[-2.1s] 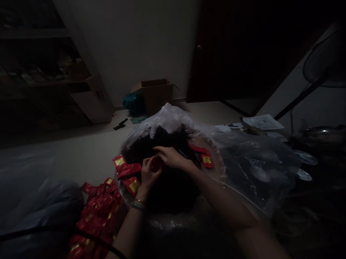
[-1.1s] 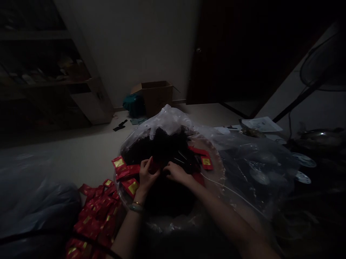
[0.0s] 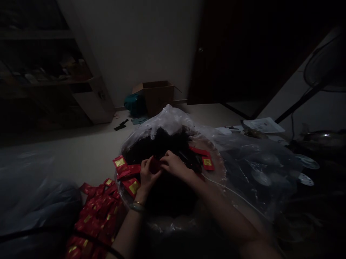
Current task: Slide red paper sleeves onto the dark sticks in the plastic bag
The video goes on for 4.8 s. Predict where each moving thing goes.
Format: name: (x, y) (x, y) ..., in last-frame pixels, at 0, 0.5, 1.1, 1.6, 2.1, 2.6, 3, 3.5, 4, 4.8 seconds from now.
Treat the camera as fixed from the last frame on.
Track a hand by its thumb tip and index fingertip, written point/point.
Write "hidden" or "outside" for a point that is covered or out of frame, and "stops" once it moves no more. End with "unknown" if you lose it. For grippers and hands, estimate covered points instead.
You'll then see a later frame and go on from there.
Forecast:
red foil pouch with gold label: (155, 166) (157, 170) (158, 169) (160, 168) (163, 165) (162, 164) (163, 168) (159, 169) (166, 171) (163, 168)
left hand: (160, 168)/(154, 156) (164, 171)/(161, 166) (164, 173)/(162, 168) (166, 176)/(163, 167) (166, 180)/(166, 169) (166, 179)/(165, 169) (166, 176)/(163, 163) (160, 163)/(159, 164) (169, 166)/(169, 167) (170, 170)/(167, 164)
right hand: (161, 167)/(158, 165) (161, 168)/(160, 165) (159, 162)/(157, 159) (162, 162)/(159, 157) (166, 156)/(167, 158) (166, 156)/(166, 155) (166, 159)/(165, 159) (162, 162)/(161, 163) (168, 162)/(166, 163) (185, 167)/(184, 157)

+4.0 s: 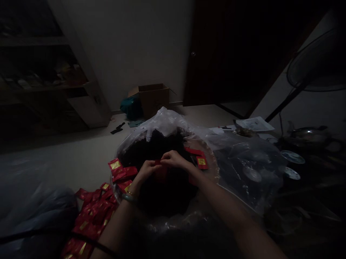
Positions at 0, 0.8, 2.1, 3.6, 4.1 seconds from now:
black handheld heat sealer with white cord: hidden (180, 161) (166, 164) stops
left hand: (163, 166)/(164, 167) (165, 170)/(162, 165) (167, 176)/(165, 171) (166, 175)/(165, 170) (162, 166)/(163, 166)
right hand: (162, 162)/(161, 163) (180, 167)/(180, 158) (163, 167)/(162, 164) (164, 167)/(163, 165) (164, 164)/(164, 161)

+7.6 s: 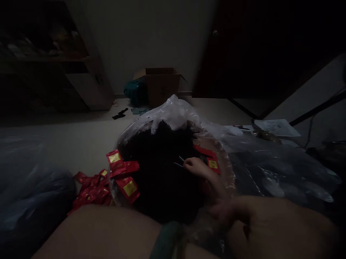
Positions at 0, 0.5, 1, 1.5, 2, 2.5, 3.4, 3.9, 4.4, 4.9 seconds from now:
red foil pouch with gold label: (205, 152) (204, 150) (189, 156) (172, 163) (170, 165) (172, 173) (168, 173) (165, 171) (155, 166) (153, 165)
black handheld heat sealer with white cord: (184, 164) (211, 183) stops
right hand: (186, 165)/(183, 169) (206, 152)/(202, 148) unknown

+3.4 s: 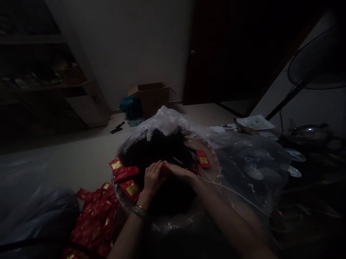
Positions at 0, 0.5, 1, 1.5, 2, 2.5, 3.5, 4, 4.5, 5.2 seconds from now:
red foil pouch with gold label: (164, 170) (161, 169) (152, 167) (150, 166) stops
left hand: (163, 173)/(164, 162) (162, 172)/(161, 163) (157, 167)/(151, 160) (155, 166)/(149, 160) (151, 165)/(144, 159) stops
right hand: (163, 161)/(158, 169) (161, 158)/(160, 171) (172, 187)/(173, 172) (168, 186)/(165, 161) (162, 191)/(156, 169) (161, 171)/(159, 157) (156, 185)/(155, 162) (161, 188)/(156, 166) (165, 167)/(164, 154) (171, 189)/(167, 160)

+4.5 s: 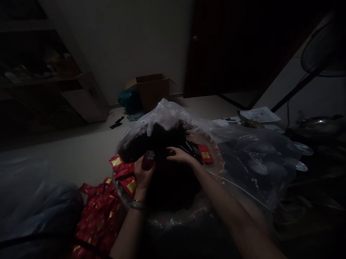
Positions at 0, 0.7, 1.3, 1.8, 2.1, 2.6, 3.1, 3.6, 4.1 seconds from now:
red foil pouch with gold label: (148, 161) (148, 162) (148, 162) (146, 162) (148, 162) (147, 161) (152, 161) (152, 162) (157, 163)
left hand: (154, 162)/(145, 156) (153, 162)/(145, 156) (153, 162)/(145, 156) (152, 162)/(143, 156) (153, 162)/(144, 156) (152, 161)/(144, 156) (157, 160)/(150, 154) (158, 161)/(144, 152) (161, 164)/(155, 155)
right hand: (166, 164)/(164, 150) (172, 186)/(168, 156) (165, 164)/(164, 150) (162, 183)/(155, 163) (168, 176)/(163, 161) (170, 168)/(170, 153) (171, 170)/(164, 161) (171, 171)/(167, 158) (174, 167)/(170, 160)

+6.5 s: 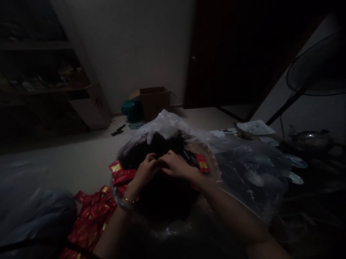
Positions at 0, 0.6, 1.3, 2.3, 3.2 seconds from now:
red foil pouch with gold label: (161, 166) (162, 169) (164, 168) (166, 178) (168, 172)
left hand: (159, 166)/(159, 165) (156, 165)/(157, 164) (159, 166)/(162, 166) (165, 165)/(164, 167) (172, 181)/(169, 169)
right hand: (162, 168)/(159, 164) (164, 173)/(165, 172) (169, 165)/(165, 163) (164, 163)/(164, 163) (173, 171)/(170, 171)

